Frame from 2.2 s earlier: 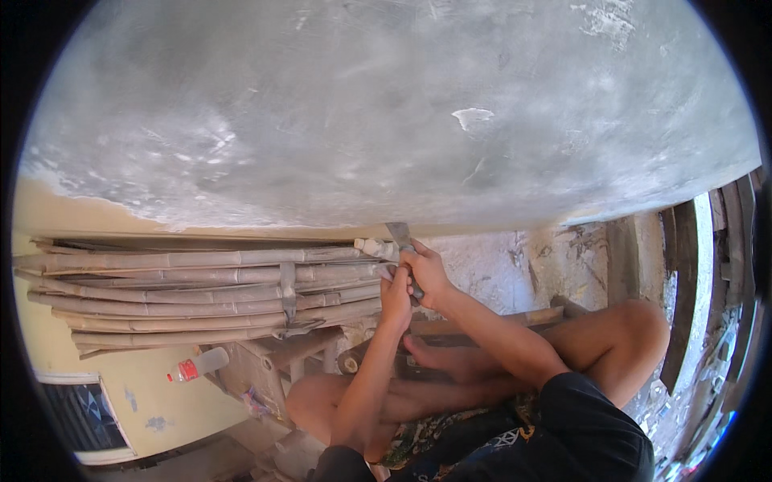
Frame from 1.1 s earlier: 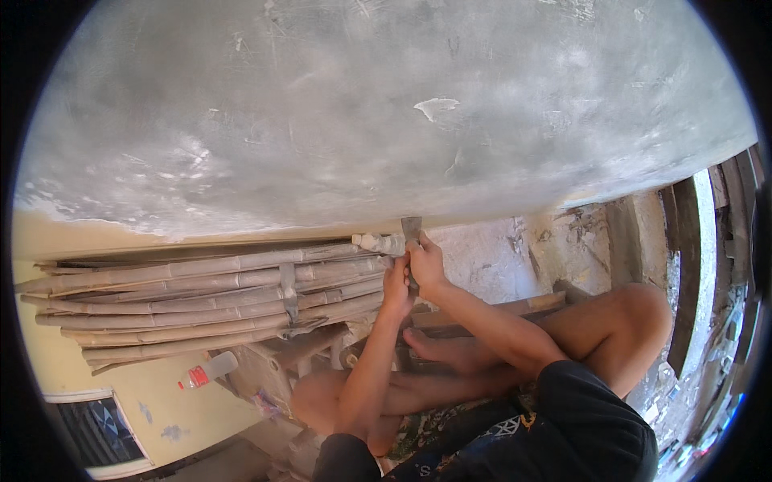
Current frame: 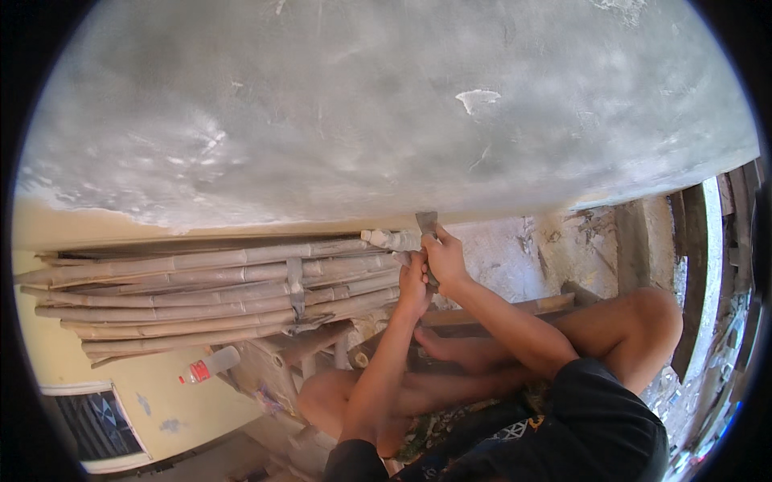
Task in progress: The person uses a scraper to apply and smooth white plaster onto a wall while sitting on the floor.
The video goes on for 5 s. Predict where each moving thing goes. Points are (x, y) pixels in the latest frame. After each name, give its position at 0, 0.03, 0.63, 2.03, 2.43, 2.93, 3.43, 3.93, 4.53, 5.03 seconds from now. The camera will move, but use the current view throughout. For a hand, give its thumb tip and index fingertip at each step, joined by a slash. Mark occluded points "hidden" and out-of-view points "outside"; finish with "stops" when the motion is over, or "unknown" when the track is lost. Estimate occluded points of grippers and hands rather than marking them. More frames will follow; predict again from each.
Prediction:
green-handled metal scraper: (429, 233) (427, 231) (428, 231) (432, 232) (431, 230) (434, 231) (436, 236) (452, 234) stops
folded piece of sandpaper: (403, 258) (401, 257) (402, 257) (408, 257) (405, 256) (410, 255) (417, 250) (440, 269) (434, 259) (439, 253)
left hand: (419, 249)/(425, 259) (418, 250)/(424, 260) (420, 251)/(424, 267) (422, 248)/(426, 262) (419, 246)/(427, 257) (423, 247)/(426, 260) (433, 244)/(437, 252) (467, 258)/(461, 252) (461, 253)/(447, 253) (458, 248)/(450, 257)
right hand: (425, 239)/(422, 230) (424, 239)/(422, 230) (425, 239)/(421, 228) (429, 240)/(424, 233) (427, 239)/(424, 231) (429, 237)/(425, 234) (436, 235)/(434, 241) (452, 231)/(456, 239) stops

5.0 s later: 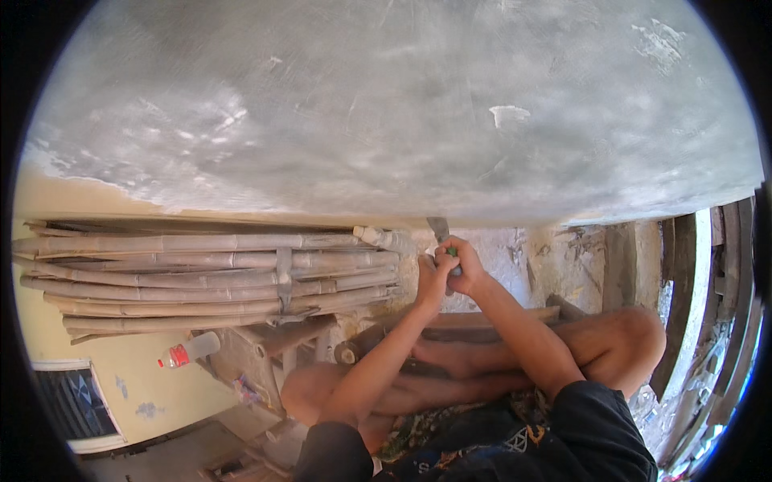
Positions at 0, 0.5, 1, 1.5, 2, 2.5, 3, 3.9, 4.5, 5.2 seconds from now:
green-handled metal scraper: (444, 237) (442, 237) (439, 239) (427, 250) (462, 249) (455, 244) (445, 237) stops
folded piece of sandpaper: (432, 259) (427, 254) (428, 255) (386, 248) (379, 244) (388, 241) (437, 275) (442, 280) (439, 283) (439, 265)
left hand: (451, 256)/(442, 263) (450, 250)/(442, 249) (447, 253)/(439, 250) (402, 240)/(406, 243) (393, 229)/(391, 230) (407, 231)/(402, 240) (441, 247)/(451, 254) (446, 244)/(445, 259) (436, 242)/(443, 258) (469, 259)/(451, 249)
right hand: (441, 242)/(445, 249) (442, 237)/(438, 240) (441, 242)/(440, 245) (434, 254)/(430, 254) (470, 260)/(456, 247) (469, 271)/(465, 245) (450, 253)/(452, 237) (446, 245)/(442, 253) (445, 245)/(443, 252) (449, 239)/(450, 244)

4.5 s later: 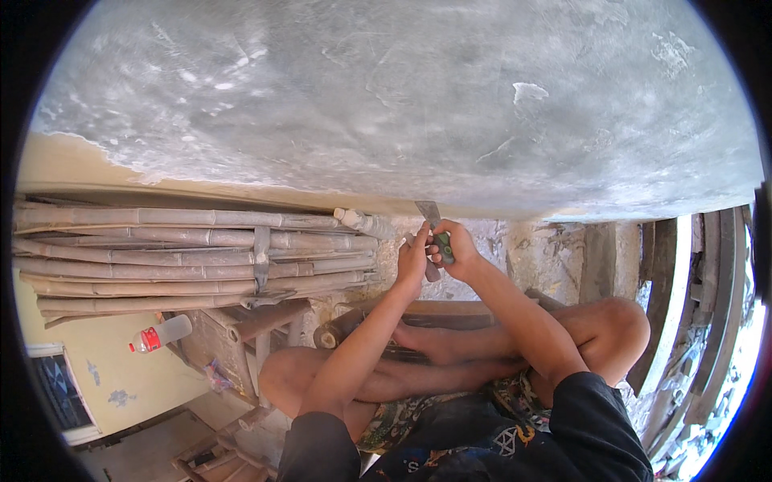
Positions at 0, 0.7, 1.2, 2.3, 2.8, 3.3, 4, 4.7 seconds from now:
folded piece of sandpaper: (428, 266) (429, 247) (429, 248) (437, 254) (434, 257) (427, 254) stops
left hand: (428, 224)/(433, 241) (460, 244)/(442, 234) (461, 246)/(442, 236) (462, 262)/(450, 237) (461, 263)/(443, 239) (458, 263)/(443, 239) (454, 262)/(443, 238) (452, 260)/(438, 240)
right hand: (436, 229)/(433, 235) (441, 223)/(441, 228) (442, 223)/(441, 230) (452, 228)/(452, 229) (439, 231)/(439, 229) (441, 231)/(440, 226) (439, 230)/(438, 224) (433, 229)/(431, 222)

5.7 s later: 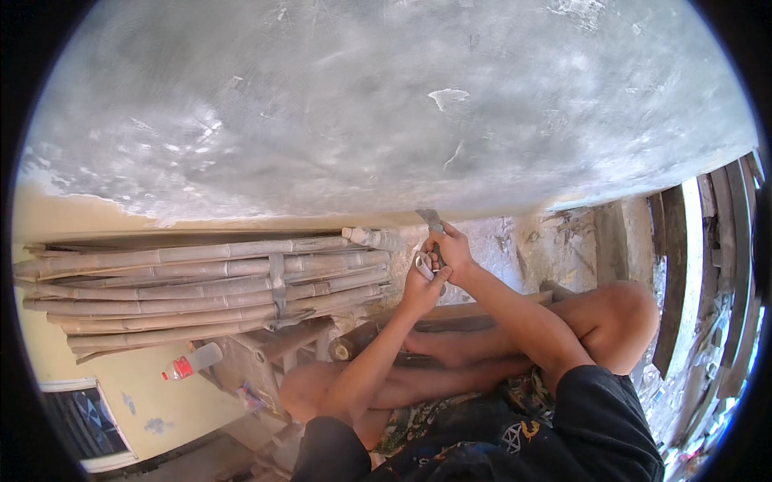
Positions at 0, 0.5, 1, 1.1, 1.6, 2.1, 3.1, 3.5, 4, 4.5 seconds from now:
green-handled metal scraper: (435, 229) (432, 227) (434, 229) (427, 230) (432, 232) (433, 258) hidden hidden hidden hidden
folded piece of sandpaper: (423, 268) (418, 269) (424, 267) (414, 271) (425, 264) (451, 289) (403, 219) (399, 209) (401, 207) (396, 235)
left hand: (445, 270)/(427, 270) (444, 269)/(433, 261) (442, 266)/(431, 265) (440, 270)/(429, 262) (447, 267)/(436, 257) (456, 309)/(449, 289) (389, 211)/(389, 210) (398, 206)/(396, 200) (400, 201)/(400, 195) (387, 217)/(389, 212)
right hand: (429, 238)/(427, 232) (429, 238)/(428, 231) (427, 238)/(425, 230) (424, 241)/(423, 232) (430, 240)/(428, 238) (443, 269)/(434, 262) (463, 305)/(467, 299) unknown

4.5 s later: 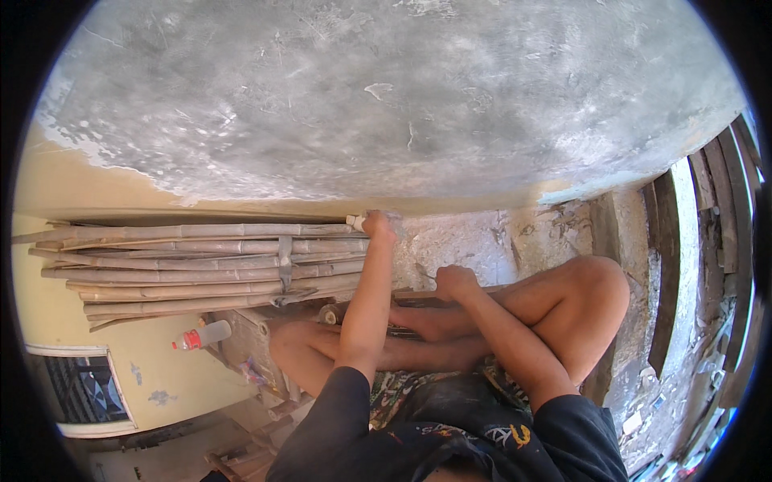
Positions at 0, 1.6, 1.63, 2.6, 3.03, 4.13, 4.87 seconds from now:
folded piece of sandpaper: (388, 222) (535, 185) (535, 184) (488, 198) (507, 192) (496, 181) (341, 257)
left hand: (380, 205)/(383, 201) (521, 179)/(522, 175) (522, 178)/(524, 173) (479, 190)/(480, 187) (494, 188)/(499, 185) (482, 179)/(483, 171) (337, 246)/(334, 243)

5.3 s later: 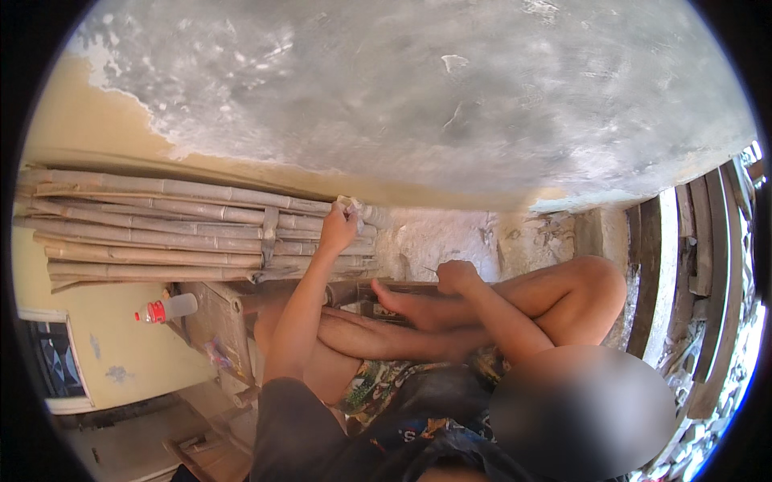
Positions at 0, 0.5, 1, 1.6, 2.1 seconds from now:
folded piece of sandpaper: (352, 214) (402, 163) (393, 166) (528, 195) (335, 222)
left hand: (353, 211)/(345, 210) (411, 160)/(405, 161) (387, 160)/(394, 164) (530, 191)/(521, 189) (339, 229)/(332, 229)
right hand: (445, 284)/(447, 280) (449, 282)/(451, 277) (438, 281)/(440, 277) (437, 277)/(438, 273) (434, 271)/(439, 264)

